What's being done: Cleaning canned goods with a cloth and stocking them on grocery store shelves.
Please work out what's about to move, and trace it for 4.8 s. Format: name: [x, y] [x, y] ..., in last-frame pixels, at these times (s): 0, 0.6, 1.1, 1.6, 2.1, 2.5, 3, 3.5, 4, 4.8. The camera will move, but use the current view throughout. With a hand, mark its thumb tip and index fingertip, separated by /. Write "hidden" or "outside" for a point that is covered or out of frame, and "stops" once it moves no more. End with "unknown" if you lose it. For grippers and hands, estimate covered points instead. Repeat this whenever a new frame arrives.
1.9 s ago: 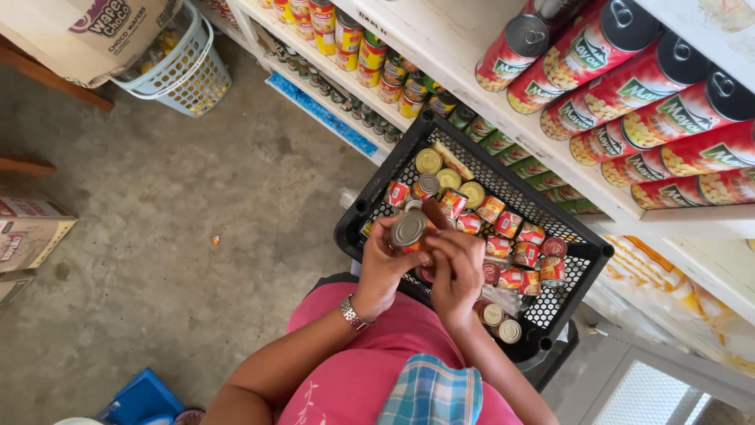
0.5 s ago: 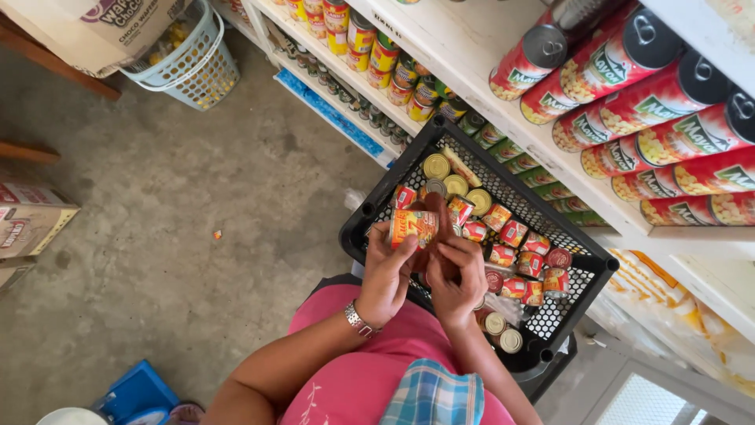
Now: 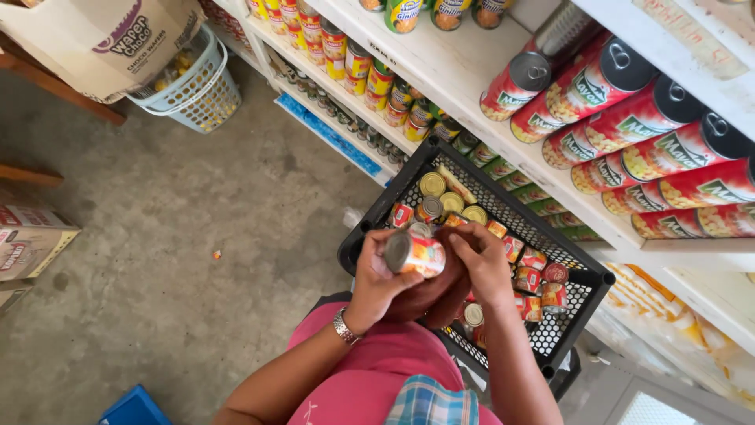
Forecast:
orange Lucky 7 can: [415, 254] [410, 238] [437, 272] [428, 251] [425, 266] [424, 256] [430, 268] [429, 270] [427, 267] [424, 263]
brown cleaning cloth: [434, 289] [416, 286] [460, 265] [463, 237] [443, 288] [444, 279] [469, 254] [459, 280] [448, 261] [444, 246]
left hand: [423, 279]/[392, 234] [410, 247]/[399, 225] [451, 302]/[432, 239] [443, 280]/[424, 224] [428, 269]/[424, 240] [427, 265]/[435, 236] [443, 290]/[434, 240] [415, 260]/[437, 237] [416, 252]/[431, 232] [411, 247]/[437, 249]
right hand: [452, 238]/[454, 233] [424, 272]/[429, 266] [462, 246]/[455, 242] [462, 252]/[455, 241] [456, 261]/[441, 257] [454, 265]/[452, 255] [455, 292]/[443, 279] [461, 294]/[453, 282] [444, 285]/[433, 282] [453, 262]/[452, 254]

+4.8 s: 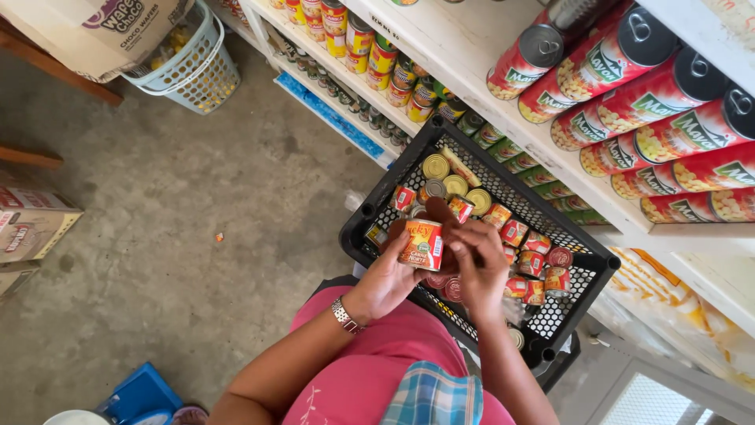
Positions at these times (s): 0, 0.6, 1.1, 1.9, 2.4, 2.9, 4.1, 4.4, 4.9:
orange Lucky 7 can: [421, 244] [437, 255] [434, 246] [417, 231] [416, 224] [421, 225] [428, 233] [416, 246] [417, 242]
brown cleaning cloth: [441, 227] [466, 229] [442, 277] [434, 270] [442, 248] [433, 267] [423, 262] [438, 284] [442, 241]
left hand: [407, 228]/[434, 230] [456, 274]/[443, 220] [445, 269]/[436, 230] [412, 235]/[409, 223] [408, 227]/[412, 228] [428, 247]/[402, 213] [423, 236]/[423, 212] [428, 234]/[428, 229] [408, 223]/[429, 227]
right hand: [450, 243]/[449, 235] [460, 236]/[461, 228] [442, 263]/[441, 243] [451, 254]/[451, 246] [443, 241]/[445, 235] [448, 251]/[445, 248] [428, 239]/[426, 232] [443, 233]/[438, 227] [437, 250]/[436, 242]

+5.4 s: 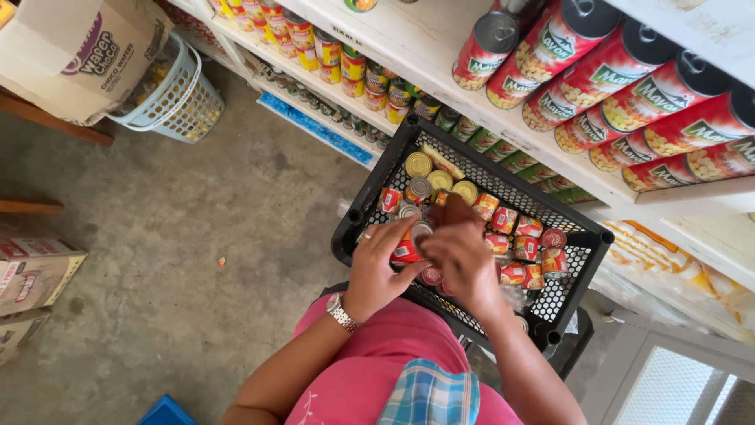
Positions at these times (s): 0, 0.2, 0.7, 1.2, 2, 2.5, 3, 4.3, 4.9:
orange Lucky 7 can: [412, 244] [424, 253] [432, 246] [426, 229] [432, 241] [417, 254] [392, 211] outside hidden
brown cleaning cloth: [454, 218] [479, 215] [434, 275] [426, 268] [420, 298] [410, 252] [410, 252] [410, 252] [397, 256]
left hand: [433, 262]/[419, 217] [440, 274]/[426, 225] [406, 240]/[434, 230] [407, 231]/[420, 233] [421, 252]/[410, 219] [403, 256]/[398, 240] [397, 218]/[383, 188] outside [386, 191]/[394, 172]
right hand: [432, 245]/[424, 244] [438, 243]/[433, 243] [441, 280]/[435, 274] [442, 253]/[443, 249] [456, 271]/[458, 267] [429, 274]/[421, 256] [398, 227]/[411, 198] outside [407, 265]/[415, 246]

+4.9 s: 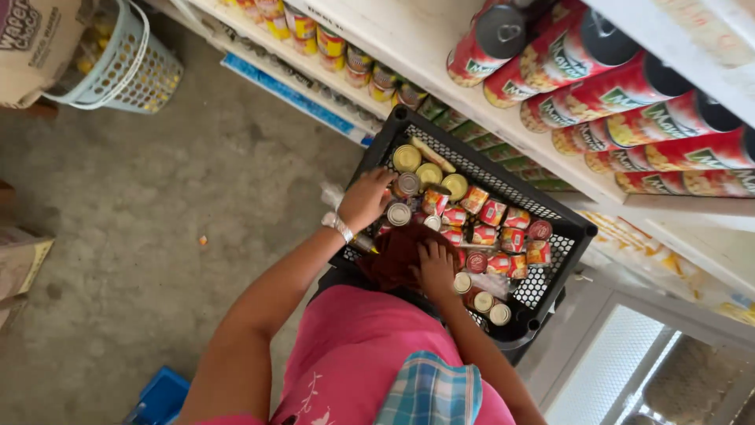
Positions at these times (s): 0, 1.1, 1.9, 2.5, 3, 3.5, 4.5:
brown cleaning cloth: [401, 255] [605, 331] [524, 315] [400, 231] [388, 304] [443, 308] [438, 295]
red and yellow CDO can: hidden [459, 261] [427, 262] [391, 264] [374, 315] [419, 382] [416, 352]
left hand: [391, 197]/[400, 177] [401, 241]/[415, 235] [447, 273]/[476, 258] [419, 269]/[404, 230] [388, 322]/[373, 287] outside/[414, 347] [425, 371]/[413, 332]
right hand: [411, 264]/[419, 244] [641, 360]/[644, 360] [573, 350]/[569, 339] [403, 263]/[398, 248] [402, 303]/[403, 299] [455, 313]/[442, 293] [438, 296]/[433, 280]

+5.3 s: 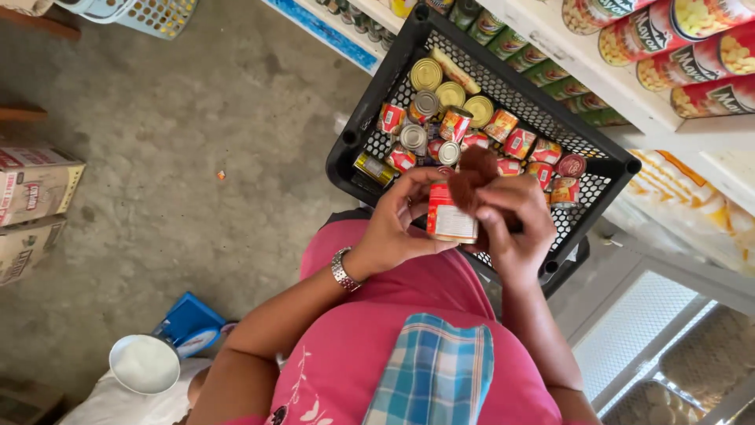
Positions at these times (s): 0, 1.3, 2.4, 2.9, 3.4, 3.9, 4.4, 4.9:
brown cleaning cloth: [474, 183] [484, 190] [458, 190] [458, 196] [461, 205] [459, 195] [443, 174] [457, 203]
red and yellow CDO can: [452, 213] [462, 217] [420, 194] [423, 177] [439, 201] [443, 199] [419, 181] [418, 189]
left hand: [461, 248]/[445, 173] [470, 253]/[457, 186] [405, 175]/[414, 174] [412, 175]/[412, 158] [447, 228]/[411, 160] [432, 196]/[431, 144] [402, 167]/[447, 181] [438, 225]/[424, 159]
right hand: [477, 207]/[480, 190] [490, 207]/[482, 202] [444, 203]/[451, 191] [434, 220]/[423, 218] [470, 169]/[454, 169] [478, 186]/[461, 183] [434, 220]/[428, 210] [466, 204]/[471, 186]

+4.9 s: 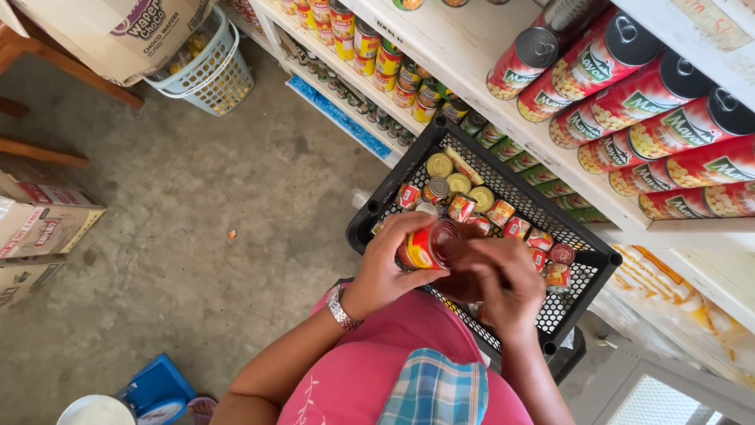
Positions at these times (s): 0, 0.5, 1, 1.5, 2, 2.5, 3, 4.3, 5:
brown cleaning cloth: [464, 260] [470, 247] [470, 248] [446, 268] [443, 262] [409, 256] [429, 237] [446, 259] [446, 294]
red and yellow CDO can: [429, 246] [429, 252] [433, 255] [426, 252] [423, 256] [401, 245] [400, 256] [413, 272] [425, 270]
left hand: [447, 278]/[435, 220] [445, 269]/[442, 235] [450, 269]/[447, 241] [436, 266]/[438, 231] [422, 266]/[429, 234] [406, 259]/[407, 232] [384, 237]/[403, 244] [416, 266]/[407, 250] [431, 284]/[415, 244]
right hand: [471, 261]/[476, 246] [455, 272]/[455, 264] [451, 268]/[451, 258] [440, 256]/[439, 249] [434, 260]/[434, 251] [400, 261]/[398, 255] [420, 261]/[425, 254] [441, 268]/[445, 262] [453, 274]/[454, 265]

